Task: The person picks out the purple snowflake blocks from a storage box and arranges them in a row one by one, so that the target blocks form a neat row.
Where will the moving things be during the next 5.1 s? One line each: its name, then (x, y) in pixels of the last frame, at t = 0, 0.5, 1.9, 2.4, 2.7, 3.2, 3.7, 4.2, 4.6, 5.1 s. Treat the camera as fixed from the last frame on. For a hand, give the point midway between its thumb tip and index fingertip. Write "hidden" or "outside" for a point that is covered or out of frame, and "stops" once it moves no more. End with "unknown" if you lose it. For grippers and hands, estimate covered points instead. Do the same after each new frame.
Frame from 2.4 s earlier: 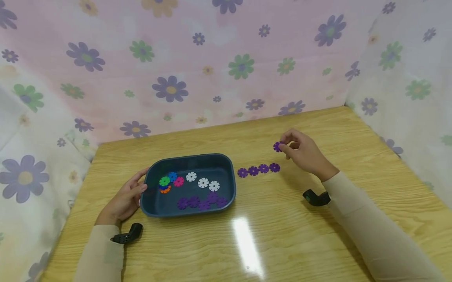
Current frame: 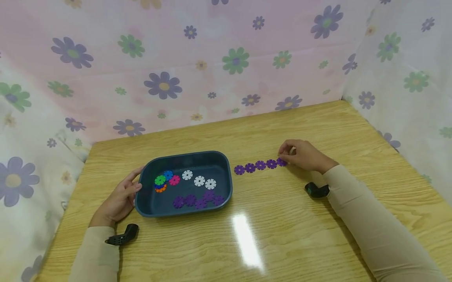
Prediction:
purple snowflake block: (179, 202) (179, 202) (179, 202) (177, 202) (177, 203) (178, 199) (200, 162) (246, 146) (278, 142) (290, 152)
right hand: (285, 156) (272, 149) (175, 203) (180, 204) (180, 204) (181, 196) (203, 162) (253, 146) (284, 142) (297, 151)

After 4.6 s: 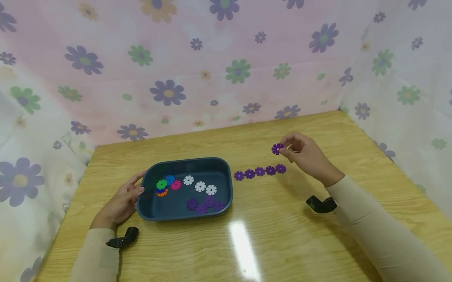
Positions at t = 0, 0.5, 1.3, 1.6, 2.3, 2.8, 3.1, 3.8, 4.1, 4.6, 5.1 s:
purple snowflake block: (278, 149) (289, 158) (291, 165) stops
right hand: (284, 149) (295, 157) (297, 164) (297, 163) (275, 158) (207, 170) (188, 188) (191, 203) (192, 203) (193, 204) (192, 199)

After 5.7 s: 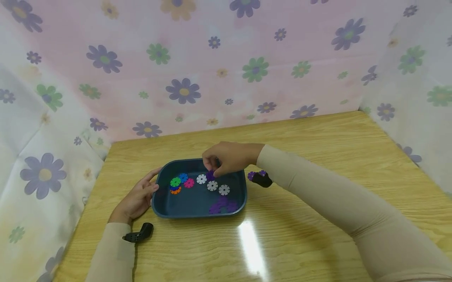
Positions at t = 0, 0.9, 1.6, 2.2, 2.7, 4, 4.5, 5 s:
purple snowflake block: (211, 175) (278, 156) (310, 154) (319, 164) stops
right hand: (216, 174) (287, 157) (319, 155) (326, 162) (326, 164) (313, 155) (253, 165) (218, 187)

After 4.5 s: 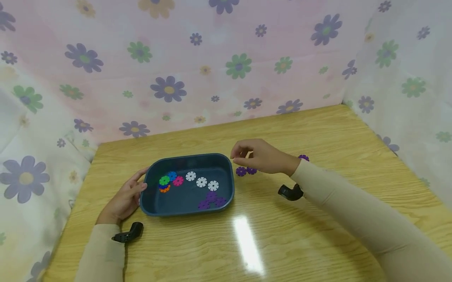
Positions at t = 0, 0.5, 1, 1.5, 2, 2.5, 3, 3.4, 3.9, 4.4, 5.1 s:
purple snowflake block: (204, 204) (204, 204) (204, 204) (204, 204) (203, 201) (202, 198) (200, 194) (194, 176) (231, 155) (280, 139) (310, 142)
right hand: (238, 161) (205, 183) (200, 197) (204, 202) (202, 198) (205, 199) (201, 195) (198, 177) (236, 156) (286, 139) (316, 138)

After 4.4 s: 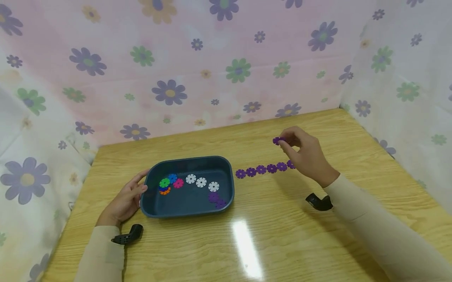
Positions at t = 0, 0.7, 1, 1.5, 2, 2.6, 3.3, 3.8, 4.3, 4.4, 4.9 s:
purple snowflake block: (278, 141) (308, 144) (312, 151) (311, 156) stops
right hand: (284, 141) (314, 141) (317, 147) (315, 154) (315, 156) (305, 153) (215, 182) (211, 195) (215, 197) (215, 198) (211, 197)

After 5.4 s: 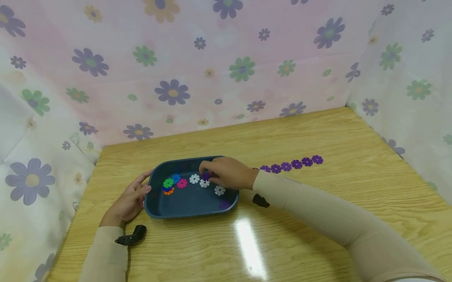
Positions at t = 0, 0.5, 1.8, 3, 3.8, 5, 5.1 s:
purple snowflake block: (206, 175) (241, 149) (328, 147) hidden (326, 156) stops
purple snowflake block: (225, 205) (225, 205) (225, 205) (225, 205) (225, 205) (217, 197) (216, 197)
right hand: (209, 180) (245, 153) (333, 146) (273, 149) (219, 200) stops

